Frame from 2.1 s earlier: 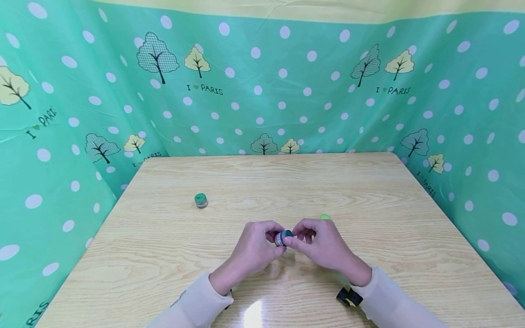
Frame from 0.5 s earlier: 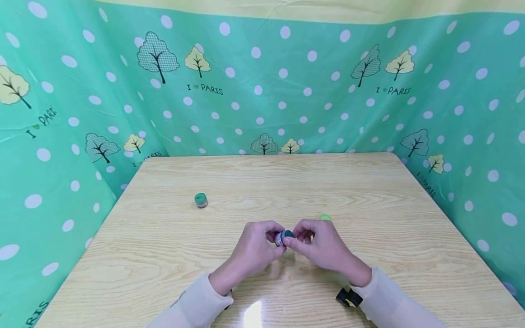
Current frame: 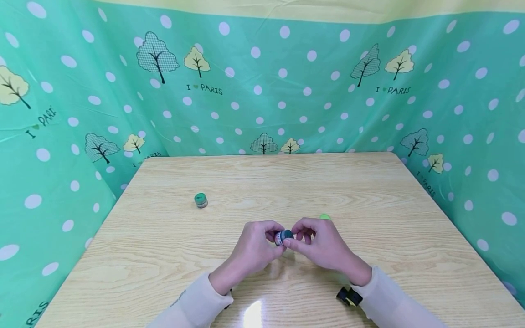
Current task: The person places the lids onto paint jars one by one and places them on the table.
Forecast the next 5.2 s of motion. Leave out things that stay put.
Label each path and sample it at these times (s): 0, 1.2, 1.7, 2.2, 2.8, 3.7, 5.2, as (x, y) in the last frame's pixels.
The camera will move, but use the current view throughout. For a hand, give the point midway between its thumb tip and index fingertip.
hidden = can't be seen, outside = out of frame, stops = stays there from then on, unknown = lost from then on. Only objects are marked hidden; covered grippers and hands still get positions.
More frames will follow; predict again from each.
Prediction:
dark teal paint jar with lid: (284, 238) (284, 238) (284, 238) (284, 238) (284, 238) (283, 237) (261, 214)
left hand: (283, 243) (284, 243) (283, 243) (284, 243) (284, 243) (283, 241) (259, 219)
right hand: (284, 242) (284, 243) (286, 244) (284, 239) (284, 242) (284, 237) (291, 232)

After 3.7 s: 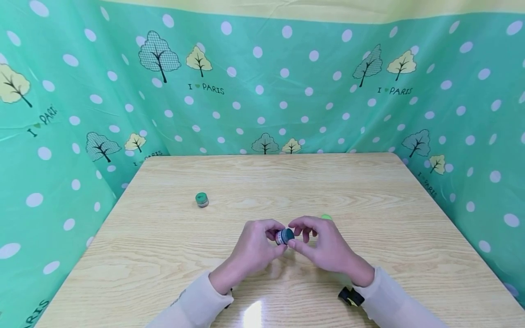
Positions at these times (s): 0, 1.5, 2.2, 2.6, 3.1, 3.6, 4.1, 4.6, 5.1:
dark teal paint jar with lid: (285, 237) (262, 214) (245, 203) (239, 197) (237, 193) stops
left hand: (284, 242) (260, 219) (244, 208) (237, 201) (234, 196) (229, 197) (230, 193) (229, 194) (235, 204)
right hand: (285, 237) (292, 232) (296, 234) (296, 235) (296, 235) (298, 235) stops

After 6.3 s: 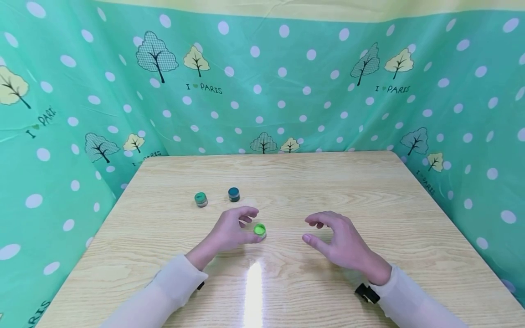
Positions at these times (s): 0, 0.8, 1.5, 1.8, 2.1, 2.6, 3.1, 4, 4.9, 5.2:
left hand: (257, 227) (259, 233) (260, 236) (261, 238) (261, 235) (264, 232) (264, 232) (263, 234) stops
right hand: (301, 230) (302, 230) (303, 231) (303, 231) (303, 230) (305, 227) (310, 221) (320, 217) stops

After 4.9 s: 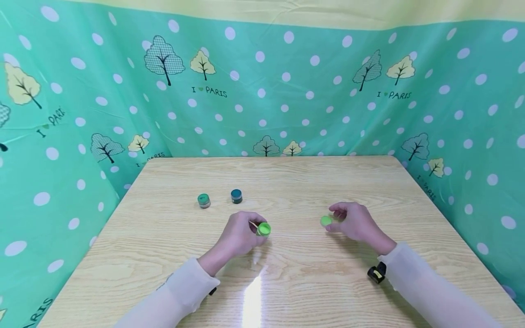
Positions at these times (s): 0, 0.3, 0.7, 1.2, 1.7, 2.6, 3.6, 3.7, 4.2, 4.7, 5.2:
lime green jar lid: (326, 220) (326, 220) (327, 221) (326, 221) (323, 219) (316, 217) (306, 218) (305, 219) (302, 223) (299, 224) (295, 225)
right hand: (326, 220) (325, 222) (324, 223) (323, 224) (320, 222) (312, 220) (302, 222) (302, 223) (298, 226) (295, 228) (290, 229)

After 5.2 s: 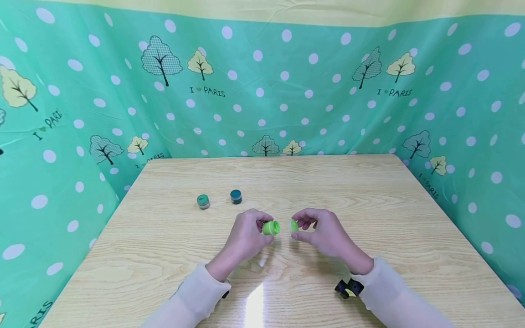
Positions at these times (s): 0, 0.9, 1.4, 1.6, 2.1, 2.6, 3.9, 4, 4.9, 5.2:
lime green jar lid: (294, 226) (286, 222) (283, 224) stops
right hand: (289, 229) (282, 225) (280, 227) (280, 227) (279, 229) (279, 229) (279, 230) (280, 230) (284, 232) (286, 229)

